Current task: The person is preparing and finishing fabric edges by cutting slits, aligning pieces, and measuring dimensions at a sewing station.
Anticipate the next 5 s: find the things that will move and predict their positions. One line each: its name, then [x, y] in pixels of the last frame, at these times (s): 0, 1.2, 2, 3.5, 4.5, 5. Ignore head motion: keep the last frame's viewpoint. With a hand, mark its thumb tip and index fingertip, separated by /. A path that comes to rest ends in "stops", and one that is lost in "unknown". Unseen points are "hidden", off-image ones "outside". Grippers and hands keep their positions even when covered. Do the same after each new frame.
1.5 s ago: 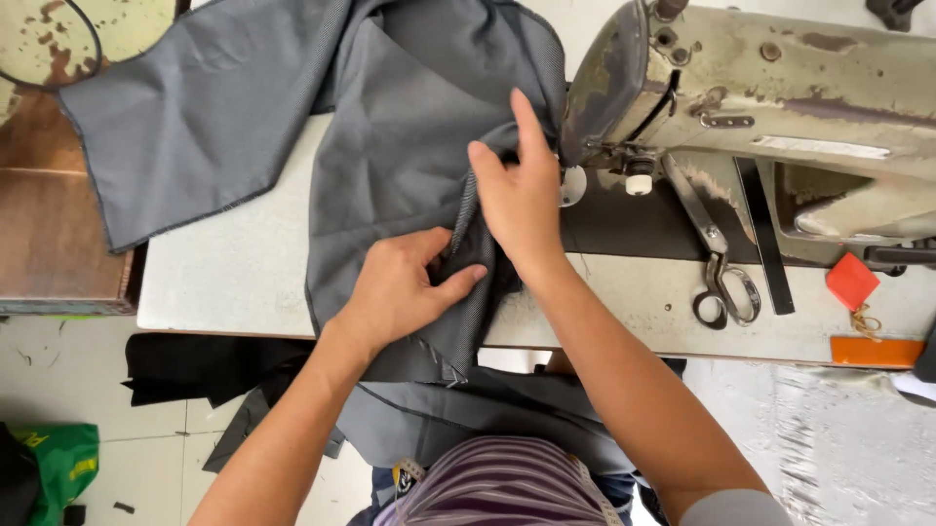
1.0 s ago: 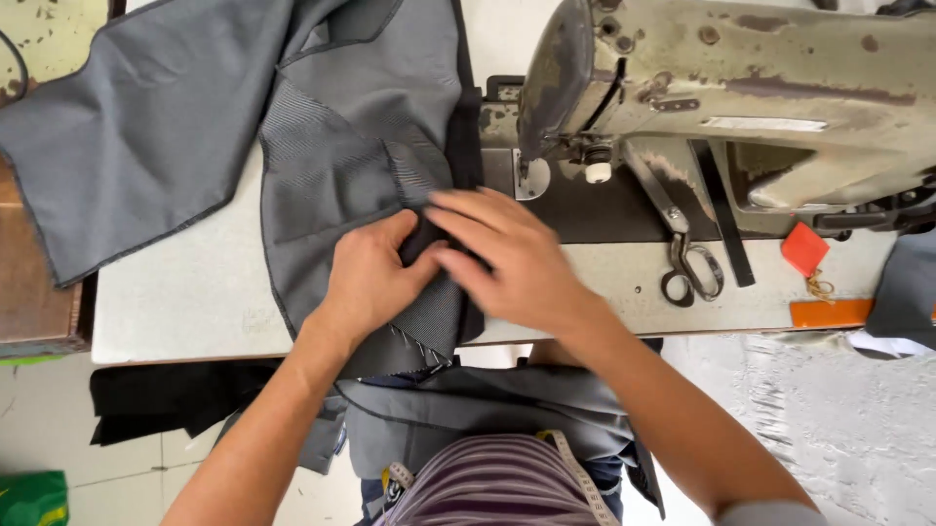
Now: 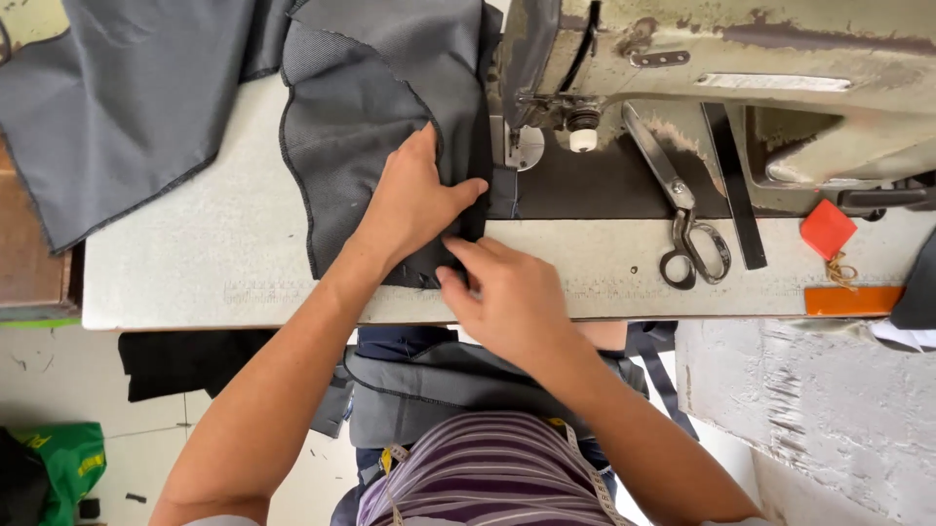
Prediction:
left hand: [469, 186]/[449, 152] [471, 184]/[457, 142] [461, 191]/[488, 192] [477, 259]/[480, 207] [478, 210]/[477, 203] [483, 267]/[484, 208]
right hand: [445, 272]/[444, 248] [487, 244]/[487, 194] [498, 249]/[490, 203] [506, 194]/[496, 198] [499, 189]/[509, 195] [524, 200]/[508, 200]

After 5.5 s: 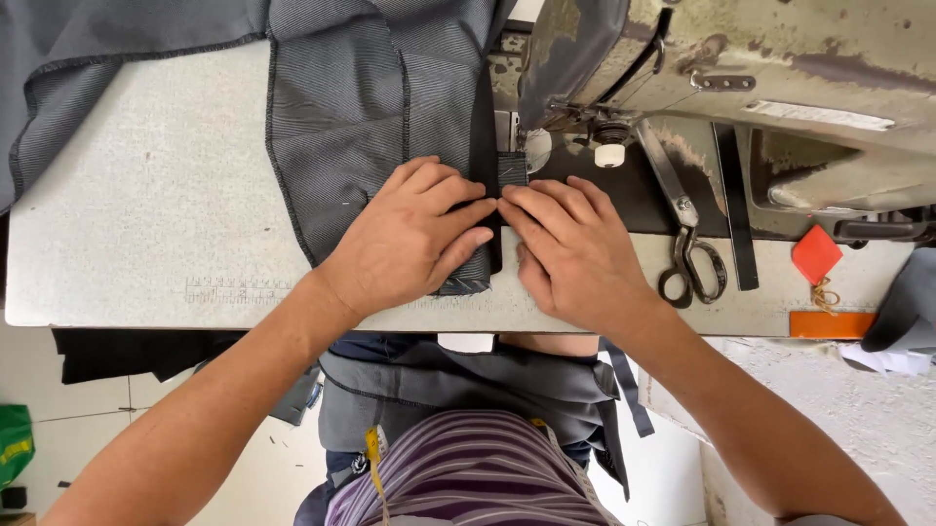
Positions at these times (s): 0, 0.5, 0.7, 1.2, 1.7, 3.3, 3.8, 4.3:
gray garment piece with black lining: [373, 129] [378, 120] [384, 109] [387, 90] [391, 80] [394, 57] [398, 47] [210, 66]
left hand: [491, 234]/[492, 208] [485, 231]/[495, 207] [495, 210]/[505, 187] [495, 179]/[506, 159] [494, 175]/[506, 155] [493, 165]/[510, 146] [495, 154]/[534, 91] [378, 146]/[388, 64]
right hand: [517, 244]/[498, 203] [525, 245]/[506, 203] [544, 195]/[545, 159] [544, 108]/[560, 84] [546, 104]/[573, 98] unknown

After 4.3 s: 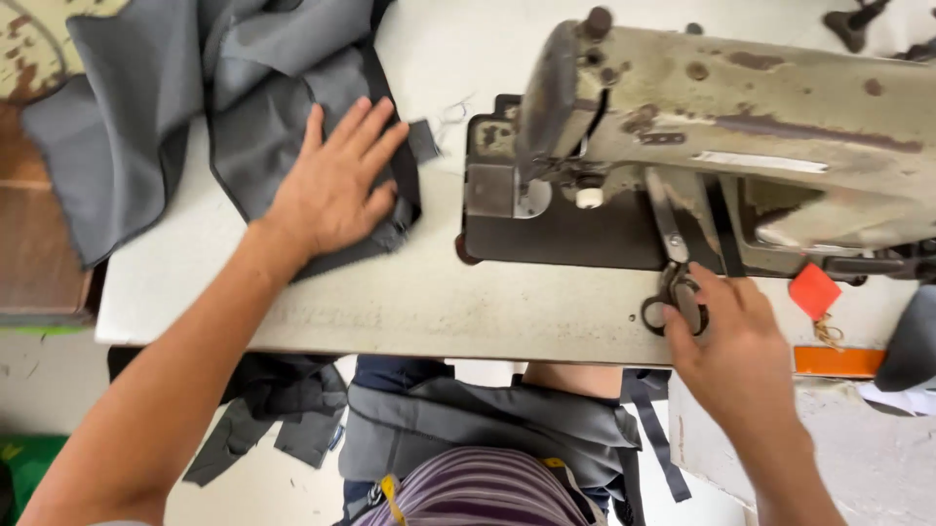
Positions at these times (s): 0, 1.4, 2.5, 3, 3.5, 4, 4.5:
gray garment piece with black lining: [271, 131] [278, 223] [244, 218] [253, 221] [172, 198] [273, 233] [319, 242]
large metal scissors: [674, 248] [480, 314] [510, 282] [590, 366] [597, 423] [722, 253] [718, 249]
small gray fabric scrap: hidden [418, 252] [414, 235] [481, 409] stops
left hand: [398, 191]/[407, 126] [414, 306]/[396, 235] [351, 295]/[367, 256] [359, 295]/[389, 251] [298, 252]/[274, 202] [386, 308]/[421, 263] [522, 233]/[505, 168]
right hand: [681, 304]/[697, 269] [491, 367]/[483, 312] [547, 351]/[518, 301] [621, 443]/[599, 378] [663, 457]/[599, 419] [726, 312]/[728, 267] [508, 359]/[516, 321]

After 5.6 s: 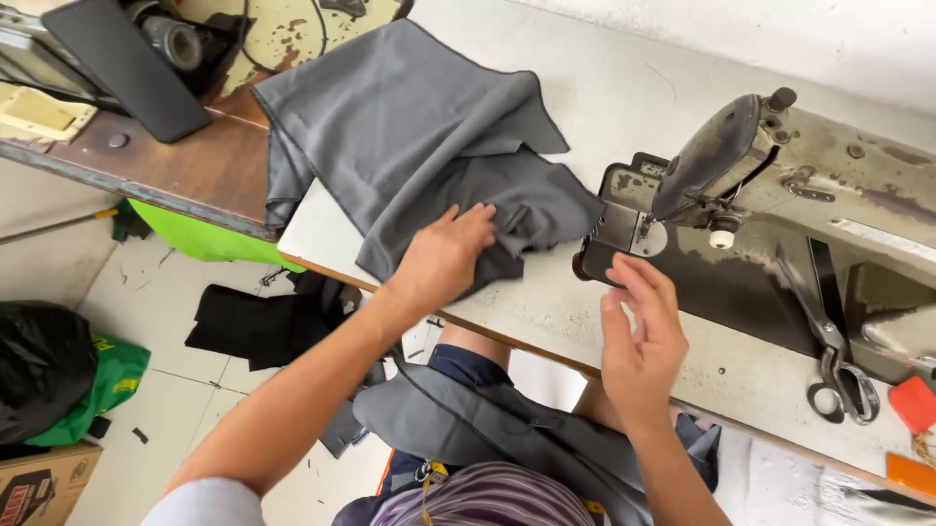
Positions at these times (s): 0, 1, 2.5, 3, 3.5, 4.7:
gray garment piece with black lining: [424, 168] [256, 51] [517, 249] [523, 259] [531, 261] [498, 237]
left hand: [490, 235]/[492, 225] [160, 32]/[193, 35] [613, 308]/[612, 291] [636, 263]/[619, 261] [615, 175]/[631, 166] [592, 295]/[602, 239]
right hand: [609, 301]/[618, 265] [384, 63]/[353, 91] [664, 298]/[685, 283] [614, 311]/[648, 248] [622, 301]/[658, 252] [689, 324]/[716, 300]

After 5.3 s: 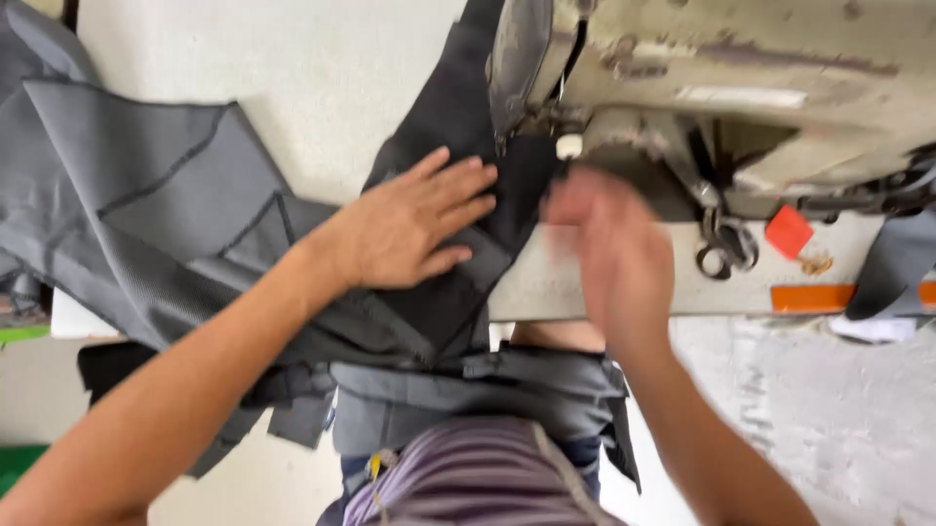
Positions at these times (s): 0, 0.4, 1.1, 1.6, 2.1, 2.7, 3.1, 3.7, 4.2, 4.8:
gray garment piece with black lining: [322, 248] [348, 263] [411, 257] [406, 255] [405, 255] [405, 250] [404, 251] [404, 249] [404, 249] [375, 239]
large metal scissors: [708, 200] [708, 200] [696, 209] [654, 313] [551, 365] [536, 350] [537, 347] [542, 352] [531, 334] [692, 240]
left hand: [469, 257]/[492, 198] [479, 260]/[442, 182] [512, 304]/[463, 210] [514, 313]/[460, 209] [515, 324]/[456, 209] [515, 323]/[457, 208] [517, 324]/[456, 207] [517, 325]/[455, 209] [515, 325]/[456, 208] [441, 280]/[418, 217]
right hand: [584, 215]/[573, 222] [444, 366]/[435, 358] [716, 274]/[723, 223] [691, 362]/[669, 325] [565, 426]/[565, 359] [543, 408]/[546, 342] [548, 407]/[549, 345] [552, 398]/[549, 336] [540, 389]/[545, 326] [583, 259]/[586, 209]

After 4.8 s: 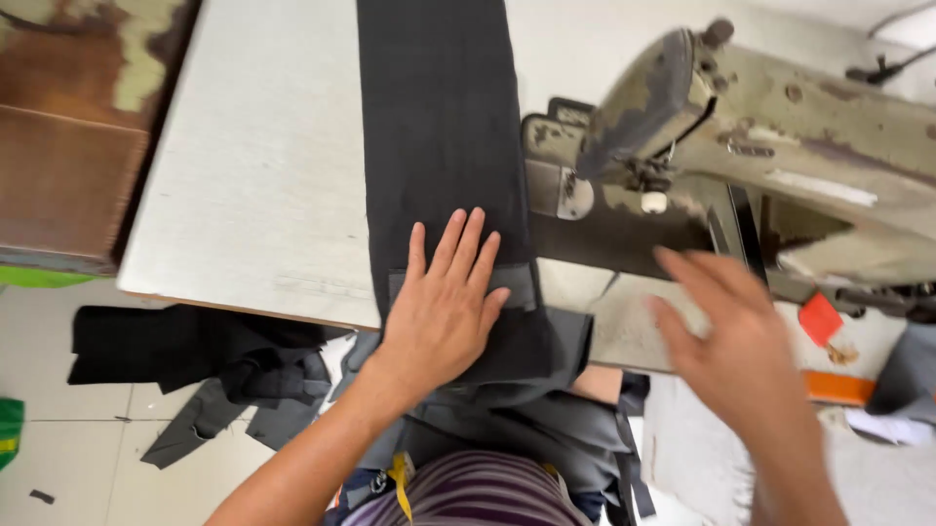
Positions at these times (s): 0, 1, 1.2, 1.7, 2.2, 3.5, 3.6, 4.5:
gray garment piece with black lining: [453, 248] [218, 177] [249, 213] [511, 281] [499, 276] [499, 283] [501, 282] [495, 275]
left hand: [508, 298]/[498, 235] [191, 246]/[133, 199] [207, 235]/[177, 173] [593, 311]/[610, 267] [550, 282]/[562, 255] [553, 298]/[556, 257] [554, 300]/[558, 255] [566, 307]/[571, 228]
right hand: [652, 302]/[661, 257] [395, 78]/[435, 72] [452, 188]/[461, 191] [723, 316]/[734, 288] [555, 212]/[597, 207] [555, 314]/[571, 255] [552, 314]/[569, 252] [642, 166]/[627, 141]

